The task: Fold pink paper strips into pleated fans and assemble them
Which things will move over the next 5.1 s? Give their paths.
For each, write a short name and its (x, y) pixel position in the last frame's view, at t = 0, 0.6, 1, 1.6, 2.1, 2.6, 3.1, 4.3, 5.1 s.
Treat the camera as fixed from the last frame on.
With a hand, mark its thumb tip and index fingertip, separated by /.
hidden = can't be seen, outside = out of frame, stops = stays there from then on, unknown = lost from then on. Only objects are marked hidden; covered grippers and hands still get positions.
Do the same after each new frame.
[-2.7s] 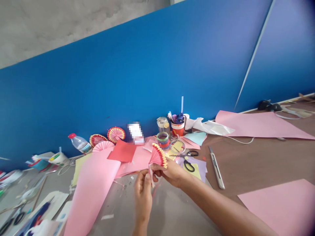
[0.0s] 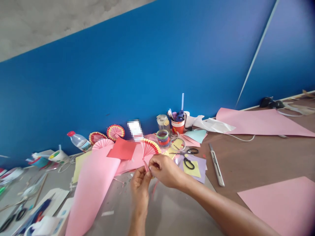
left hand: (151, 170)/(150, 167) (153, 170)/(150, 168) (150, 170)/(150, 167) (152, 170)/(151, 168) (152, 170)/(150, 168) (152, 170)/(150, 168) (150, 172)/(151, 171) stops

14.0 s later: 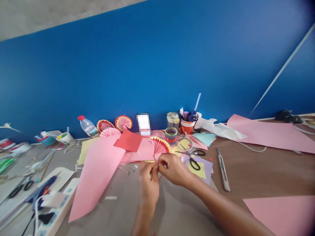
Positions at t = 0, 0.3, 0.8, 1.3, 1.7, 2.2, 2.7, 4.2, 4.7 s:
pink pleated paper fan with red and yellow edge: (159, 146) (160, 146) (160, 146) (158, 151) (157, 152) (161, 155) (163, 154) (148, 156) (143, 167)
left hand: (155, 165)/(159, 167) (156, 165)/(159, 168) (159, 164)/(160, 165) (158, 165)/(156, 163) (156, 164)/(155, 160) (155, 166)/(156, 163) (158, 165)/(159, 162) (154, 161)/(156, 160) (149, 164)/(150, 157)
right hand: (162, 165)/(162, 169) (162, 166)/(161, 169) (162, 167)/(162, 168) (163, 169)/(164, 173) (161, 161)/(160, 162) (161, 164)/(161, 168) (163, 166)/(161, 168) (160, 164)/(164, 165) (161, 161)/(160, 164)

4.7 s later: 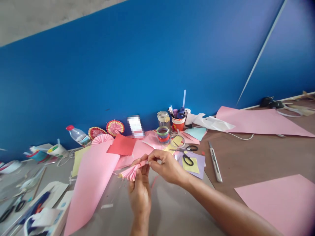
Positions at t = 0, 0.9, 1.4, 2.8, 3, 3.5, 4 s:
pink pleated paper fan with red and yellow edge: (132, 172) (131, 179) (126, 178) (118, 174) (119, 176) (129, 179) (129, 178)
left hand: (138, 168)/(140, 160) (140, 171)/(138, 162) (133, 172)/(137, 161) (126, 170)/(129, 164) (128, 171)/(131, 163) (136, 173)/(137, 163) (138, 172)/(139, 165)
right hand: (151, 163)/(149, 166) (145, 171)/(143, 170) (144, 166)/(146, 169) (146, 166)/(146, 168) (145, 165)/(146, 166) (142, 166)/(140, 168) (143, 173)/(137, 170)

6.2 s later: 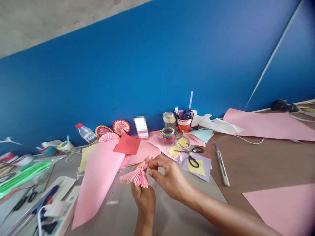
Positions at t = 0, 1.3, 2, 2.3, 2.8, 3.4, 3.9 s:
pink pleated paper fan with red and yellow edge: (137, 176) (146, 185) (143, 182) (144, 181) (144, 179) (143, 176) (141, 173)
left hand: (145, 171)/(148, 164) (153, 173)/(151, 164) (152, 172)/(152, 162) (152, 172)/(151, 161) (152, 171)/(151, 161) (150, 170)/(151, 161) (147, 169)/(149, 159)
right hand: (152, 171)/(148, 171) (156, 169)/(155, 175) (158, 168)/(158, 172) (159, 168)/(158, 172) (158, 167)/(159, 171) (159, 166)/(159, 170) (156, 167)/(155, 169)

